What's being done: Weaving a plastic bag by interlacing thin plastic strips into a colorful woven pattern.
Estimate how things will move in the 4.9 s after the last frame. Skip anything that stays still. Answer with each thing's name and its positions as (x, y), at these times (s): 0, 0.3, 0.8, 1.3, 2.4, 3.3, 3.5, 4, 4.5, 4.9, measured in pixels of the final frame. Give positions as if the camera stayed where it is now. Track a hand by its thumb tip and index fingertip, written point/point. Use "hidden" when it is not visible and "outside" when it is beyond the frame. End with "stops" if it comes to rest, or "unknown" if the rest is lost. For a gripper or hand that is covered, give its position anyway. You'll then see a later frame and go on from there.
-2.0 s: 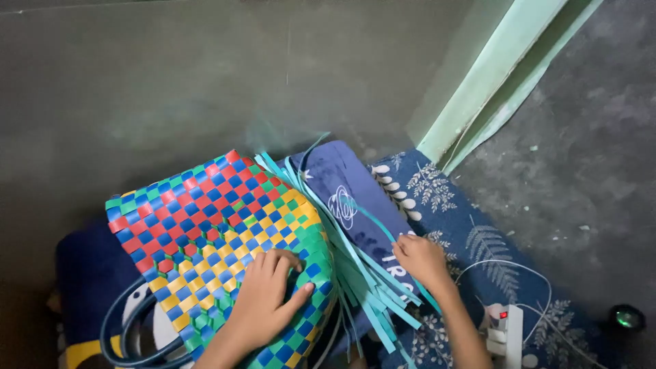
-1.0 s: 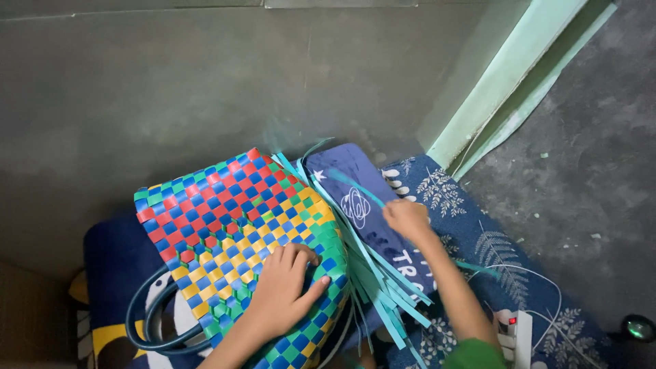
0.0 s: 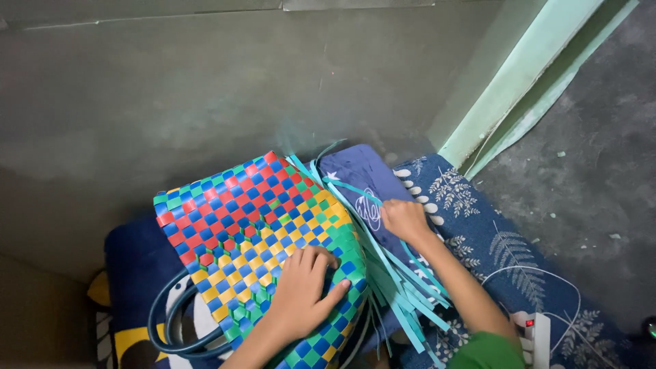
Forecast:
multicolored woven plastic bag: (264, 258) (264, 257) (261, 248) (265, 246) stops
teal plastic strip: (395, 220) (430, 230) (383, 225) (381, 209) (362, 197) (389, 205) (378, 187) (364, 193) (377, 196) (390, 191)
right hand: (382, 208)/(392, 214) (421, 198)/(428, 207) (364, 190)/(369, 198) (372, 174)/(374, 182) (353, 168)/(358, 177) (379, 146)/(368, 143) (370, 153)/(361, 132) (350, 159)/(346, 153) (361, 167)/(364, 150) (369, 160)/(364, 165)

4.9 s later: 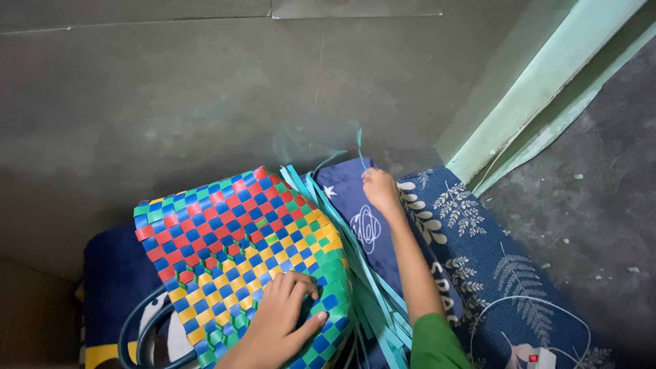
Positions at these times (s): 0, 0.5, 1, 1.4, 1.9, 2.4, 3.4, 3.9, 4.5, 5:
multicolored woven plastic bag: (247, 270) (245, 266) (246, 267) (246, 267) (246, 267) (246, 267) (247, 278) (246, 283) stops
teal plastic strip: (390, 210) (415, 233) (422, 220) (422, 188) (428, 222) (402, 212) (424, 223) (446, 245) (418, 238) (431, 228)
right hand: (369, 176)/(363, 180) (376, 170)/(375, 179) (365, 170)/(372, 187) (371, 171)/(373, 185) (394, 164)/(395, 172) (352, 180)/(365, 196) (382, 191)/(386, 200) (416, 201)/(419, 215) (367, 198)/(384, 218) (396, 190)/(404, 206)

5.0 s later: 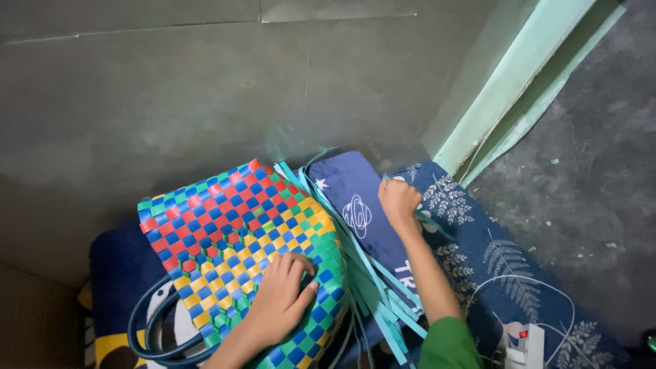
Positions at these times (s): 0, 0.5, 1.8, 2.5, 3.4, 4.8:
teal plastic strip: (418, 213) (416, 213) (428, 221) (410, 229) (408, 206) (404, 210)
right hand: (384, 180)/(393, 195) (385, 186)/(390, 195) (399, 182)/(404, 199) (343, 192)/(354, 205) (355, 175)/(359, 186) (350, 171)/(356, 190)

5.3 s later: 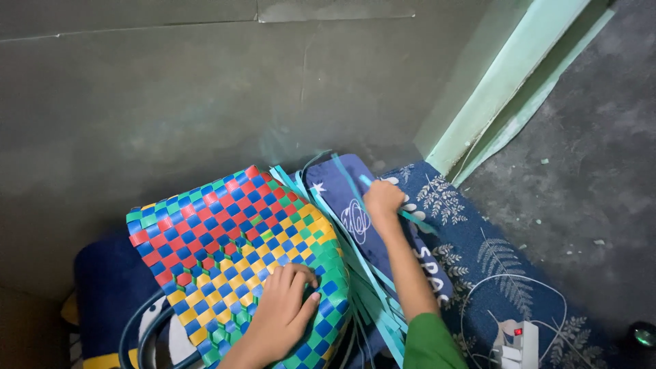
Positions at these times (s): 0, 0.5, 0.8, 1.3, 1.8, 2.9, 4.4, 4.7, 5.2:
teal plastic strip: (405, 214) (449, 228) (461, 259) (469, 278) (447, 277) (444, 260) (439, 256) (428, 256) (428, 240)
teal plastic strip: (367, 215) (397, 250) stops
right hand: (376, 191)/(376, 192) (415, 181)/(409, 188) (431, 223)/(429, 230) (443, 246)/(444, 254) (413, 244)/(419, 247) (414, 228)/(421, 239) (414, 219)/(418, 229) (399, 220)/(407, 227) (402, 206)/(406, 209)

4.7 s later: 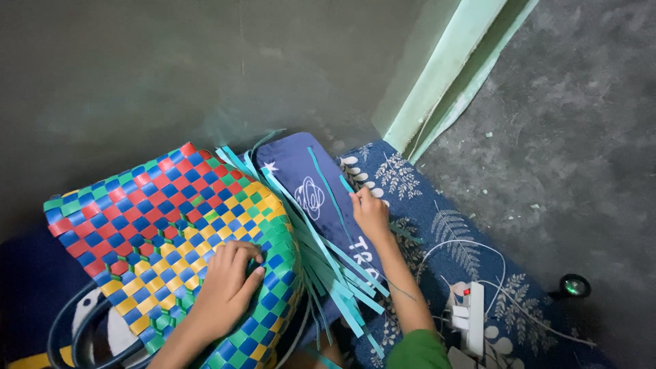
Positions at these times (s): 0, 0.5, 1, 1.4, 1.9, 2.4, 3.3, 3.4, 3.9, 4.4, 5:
multicolored woven plastic bag: (176, 257) (181, 258) (182, 257) (172, 243) stops
teal plastic strip: (379, 228) (379, 213) (378, 209) (382, 205) (376, 198) (379, 192) (379, 212) (381, 213) (375, 220) (360, 217) (369, 239)
teal plastic strip: (344, 224) (344, 224) (344, 224) (340, 222) (335, 221) (334, 218) (310, 241) hidden hidden hidden hidden
left hand: (261, 265)/(263, 264) (261, 266)/(263, 263) (282, 255)/(271, 245) (324, 184)/(328, 168) (318, 176)/(319, 169) (320, 172)/(322, 167) (299, 197)/(301, 204) (303, 198)/(303, 206) (327, 189)/(322, 174) (296, 163)/(293, 164) (308, 199)/(311, 191)
right hand: (351, 195)/(359, 201) (354, 181)/(358, 185) (347, 183)/(350, 188) (345, 176)/(348, 181) (340, 176)/(345, 186) (341, 186)/(346, 198) (348, 185)/(351, 193) (337, 187)/(341, 195) (331, 192)/(334, 195) (339, 211)/(343, 213) (339, 218)/(346, 226)

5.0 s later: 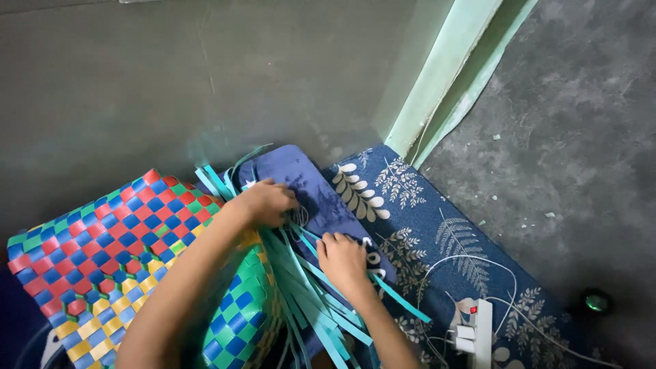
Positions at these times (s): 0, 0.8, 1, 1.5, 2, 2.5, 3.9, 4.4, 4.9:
teal plastic strip: (354, 262) (338, 246) (338, 243) (335, 221) (343, 214) (353, 210) outside outside outside
left hand: (288, 219)/(293, 210) (301, 199)/(301, 205) (301, 197)/(300, 204) (311, 195)/(312, 201) (326, 193)/(324, 201) (337, 190)/(335, 197) outside outside outside
right hand: (319, 241)/(328, 248) (323, 234)/(325, 239) (326, 232)/(330, 237) (341, 225)/(345, 231) (353, 220)/(354, 232) (359, 215)/(360, 226) outside outside outside

